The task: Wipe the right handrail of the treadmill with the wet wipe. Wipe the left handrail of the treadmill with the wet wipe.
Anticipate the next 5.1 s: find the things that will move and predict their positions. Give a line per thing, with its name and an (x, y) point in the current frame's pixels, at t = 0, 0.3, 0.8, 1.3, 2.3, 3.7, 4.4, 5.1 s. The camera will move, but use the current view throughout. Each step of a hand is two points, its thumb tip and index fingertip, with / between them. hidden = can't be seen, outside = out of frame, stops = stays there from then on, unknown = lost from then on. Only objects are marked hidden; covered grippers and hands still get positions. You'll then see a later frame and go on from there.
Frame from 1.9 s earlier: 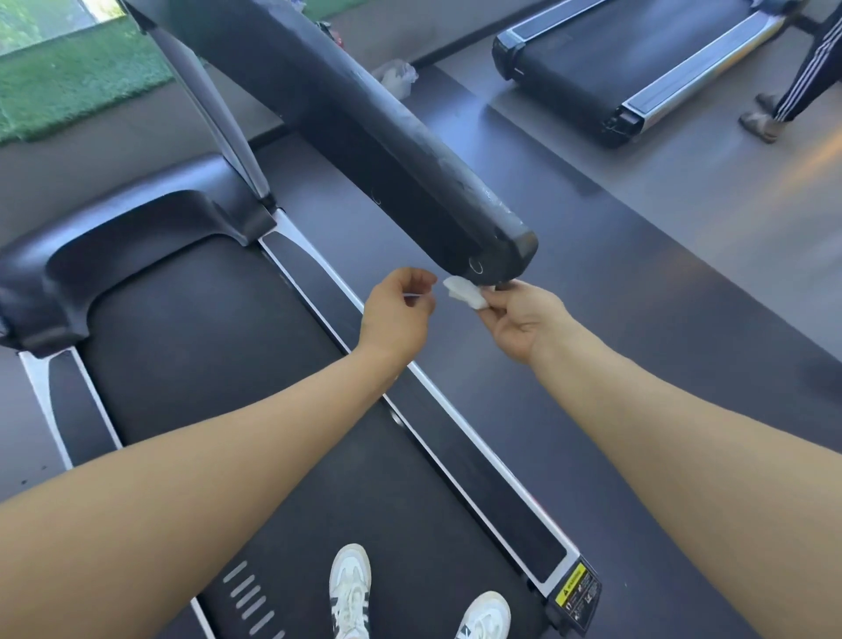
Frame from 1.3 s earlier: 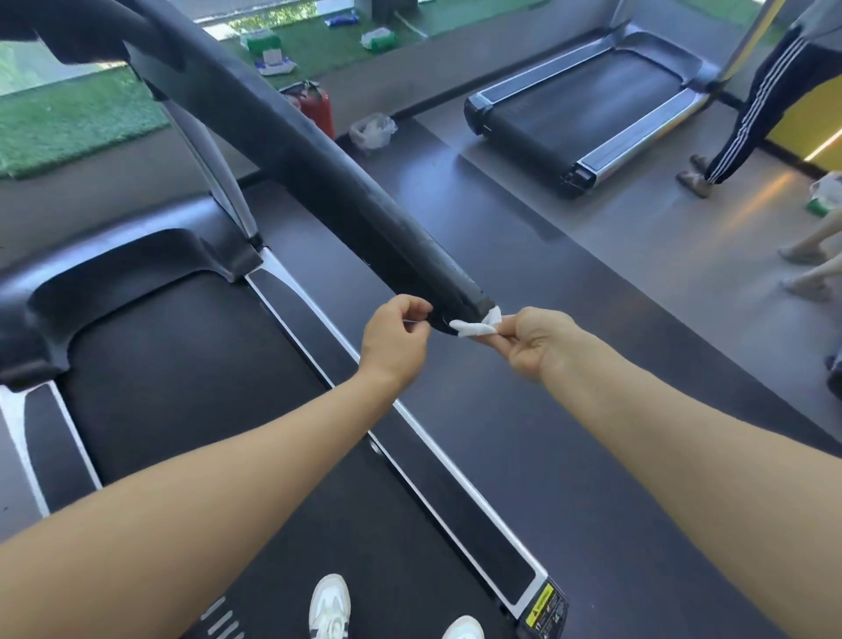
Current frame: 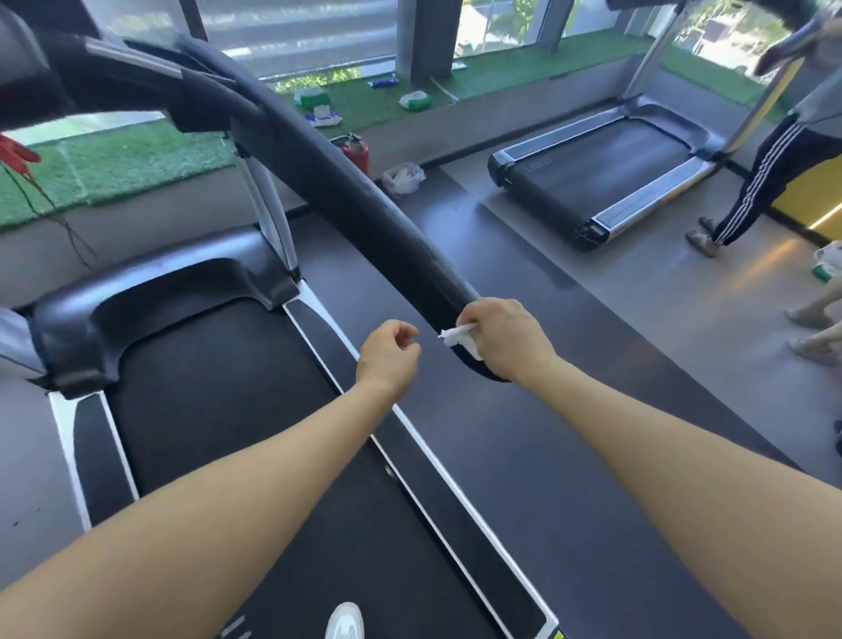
white wet wipe: (460, 339) (350, 245) (249, 116) (229, 67) (211, 79) (224, 87) (224, 94) (193, 81)
left hand: (411, 341)/(414, 328) (312, 266)/(319, 252) (179, 139)/(182, 130) (151, 54)/(156, 46) (189, 93)/(176, 78) (191, 95)/(168, 72) (190, 93)/(171, 75) (190, 94)/(174, 76)
right hand: (462, 330)/(463, 333) (354, 228)/(353, 235) (260, 102)/(256, 104) (230, 51)/(232, 59) (220, 82)/(214, 95) (235, 103)/(226, 95) (236, 96)/(228, 99) (208, 84)/(192, 84)

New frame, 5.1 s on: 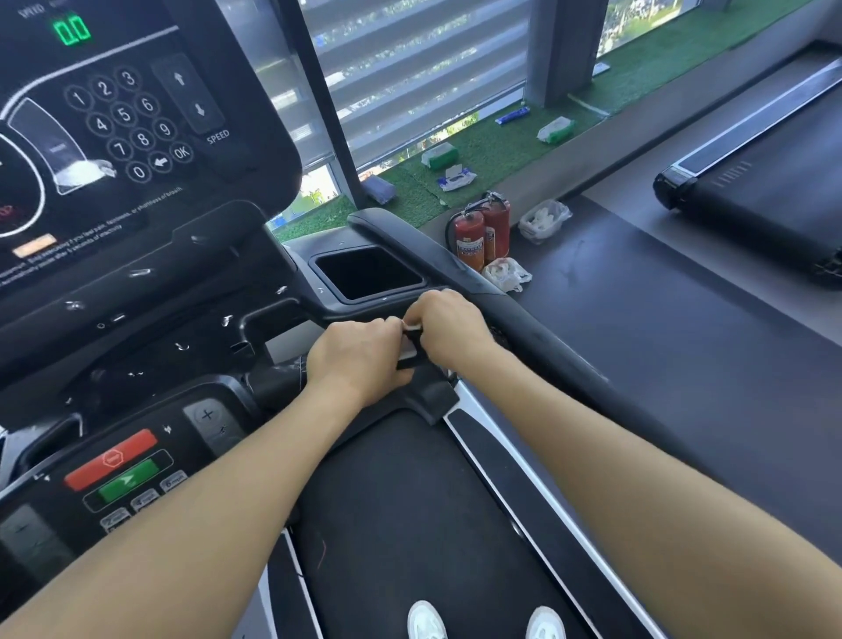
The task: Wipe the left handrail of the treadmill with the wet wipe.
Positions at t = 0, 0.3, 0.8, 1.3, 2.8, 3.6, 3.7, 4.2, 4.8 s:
white wet wipe: (412, 327) (465, 323) (489, 328) (493, 352) (447, 330) (431, 323) (421, 326) (429, 326) (456, 321)
left hand: (416, 357)/(393, 332) (417, 358)/(391, 338) (416, 357)/(389, 339) (416, 357)/(389, 340) (398, 351)/(385, 339) stops
right hand: (433, 329)/(409, 327) (491, 335)/(471, 324) (505, 343)/(491, 326) (509, 365)/(505, 351) (460, 330)/(465, 326) (444, 336)/(430, 342) (429, 341)/(416, 357) (442, 328)/(444, 337) (475, 326)/(468, 336)

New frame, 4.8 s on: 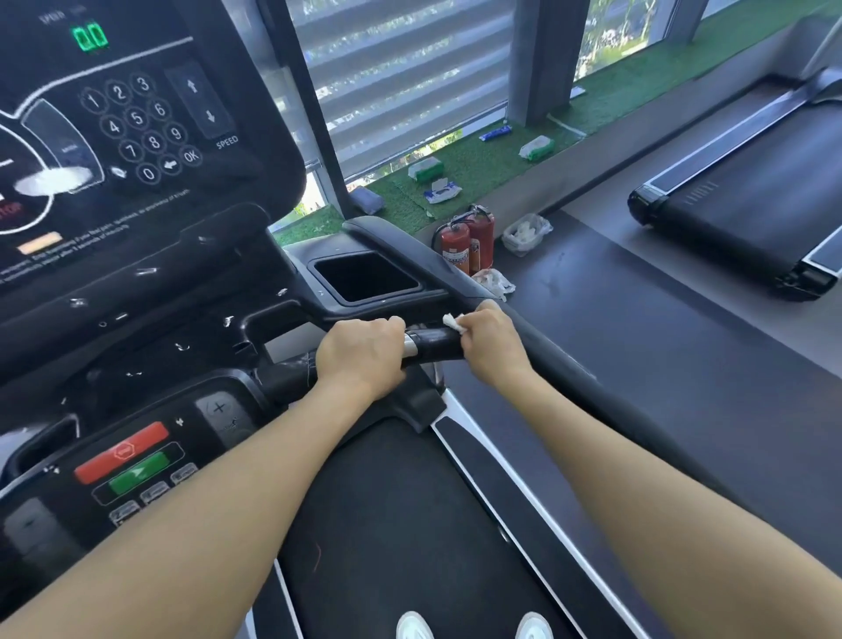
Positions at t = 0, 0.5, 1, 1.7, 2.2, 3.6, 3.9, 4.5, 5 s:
white wet wipe: (453, 323) (387, 329) (393, 326) (364, 333) (316, 348) hidden (298, 368) (280, 366) (288, 351)
left hand: (403, 354)/(392, 337) (341, 393)/(312, 350) (321, 394)/(288, 378) (320, 389)/(287, 376) (319, 388)/(287, 380) (278, 388)/(256, 368) (277, 392)/(257, 355) stops
right hand: (471, 328)/(464, 338) (403, 331)/(396, 337) (403, 338)/(385, 332) (382, 356)/(364, 343) (346, 385)/(321, 359) (285, 365)/(265, 354) (363, 390)/(297, 372) (334, 397)/(279, 381) (317, 348)/(277, 346)

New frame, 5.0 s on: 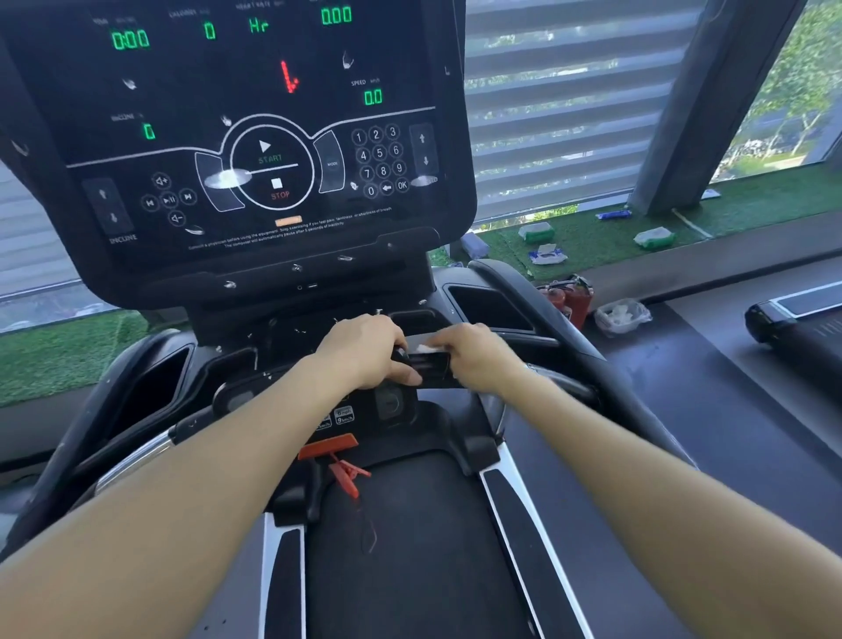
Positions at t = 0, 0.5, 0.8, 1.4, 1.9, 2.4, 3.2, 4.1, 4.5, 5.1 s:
white wet wipe: (429, 348) (418, 351) (424, 354) (445, 368) (483, 382) (506, 385) (449, 366) hidden hidden (489, 392)
left hand: (423, 378)/(406, 347) (423, 379)/(404, 346) (423, 377)/(406, 345) (423, 380)/(407, 346) (423, 379)/(407, 346) (421, 375)/(416, 346) (427, 381)/(429, 346) (438, 381)/(446, 351) (444, 381)/(448, 349) (440, 378)/(445, 357)
right hand: (454, 353)/(420, 342) (439, 351)/(410, 343) (462, 391)/(418, 366) (463, 397)/(443, 393) (500, 409)/(504, 413) (512, 428)/(481, 404) (484, 374)/(456, 385) unknown

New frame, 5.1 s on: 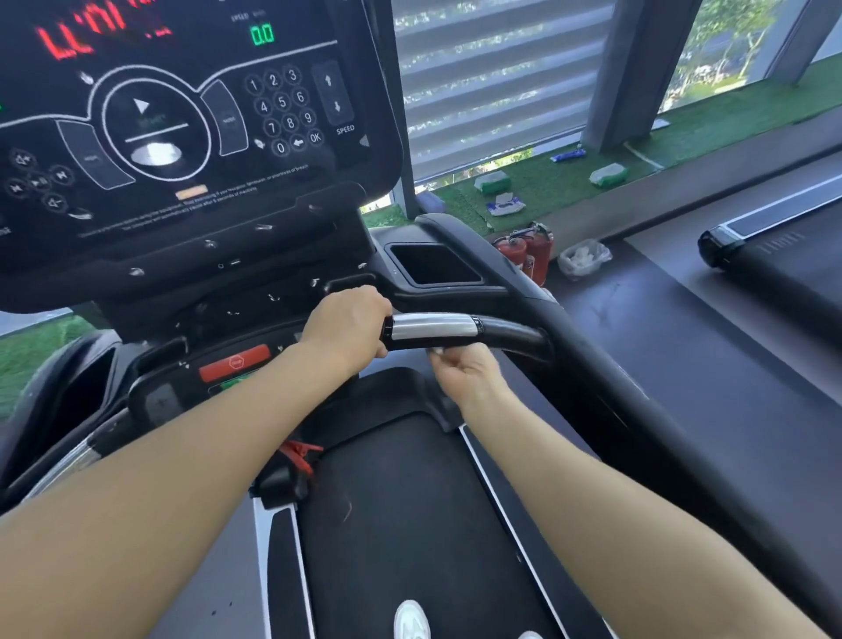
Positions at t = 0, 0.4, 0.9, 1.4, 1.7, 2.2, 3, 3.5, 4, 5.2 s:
white wet wipe: (437, 349) (389, 356) (435, 304) (466, 310) (513, 320) (506, 330) (461, 326) (453, 317) (482, 324) (485, 357)
left hand: (380, 342)/(383, 320) (367, 336)/(363, 320) (363, 335)/(361, 311) (365, 335)/(374, 316) (360, 342)/(372, 317) (362, 332)/(378, 309) (381, 312)/(390, 296) (442, 318)/(455, 317) (449, 310)/(460, 304) (408, 309)/(421, 309)
right hand: (437, 352)/(436, 337) (385, 365)/(376, 341) (458, 323)/(431, 290) (496, 324)/(462, 308) (543, 336)/(522, 328) (522, 352)/(507, 328) (485, 341)/(462, 333) (461, 336)/(445, 297) (497, 356)/(487, 317) (492, 363)/(504, 351)

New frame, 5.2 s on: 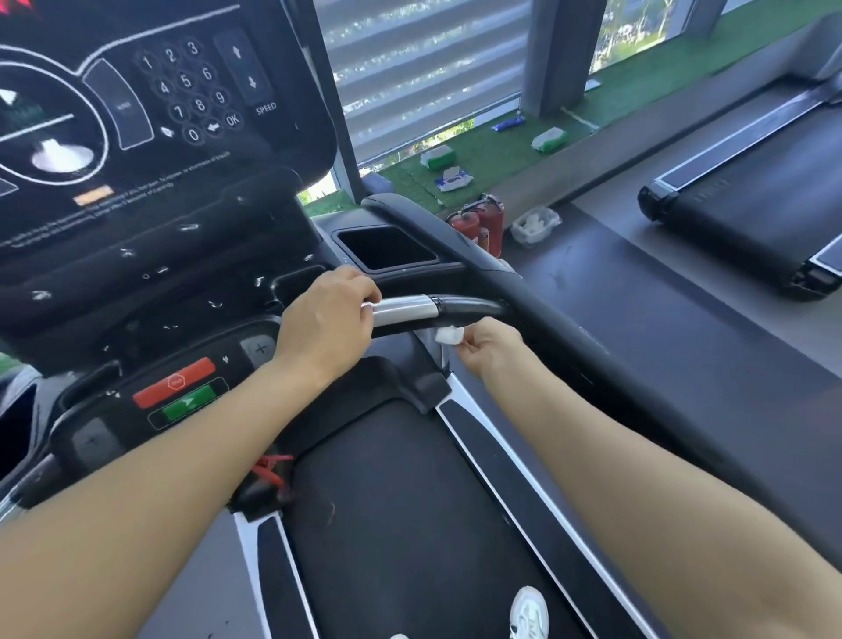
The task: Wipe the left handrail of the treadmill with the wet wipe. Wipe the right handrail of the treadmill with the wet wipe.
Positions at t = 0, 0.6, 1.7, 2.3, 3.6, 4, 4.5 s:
white wet wipe: (450, 336) (350, 355) (167, 306) outside (58, 457) (78, 423) (74, 431)
left hand: (362, 298)/(377, 296) (291, 298)/(311, 293) (132, 304)/(133, 293) outside (51, 502)/(64, 440) (46, 436)/(70, 450) (39, 457)/(70, 429)
right hand: (458, 341)/(468, 327) (353, 360)/(339, 346) (188, 308)/(159, 291) (22, 399)/outside (40, 429)/(77, 415) stops

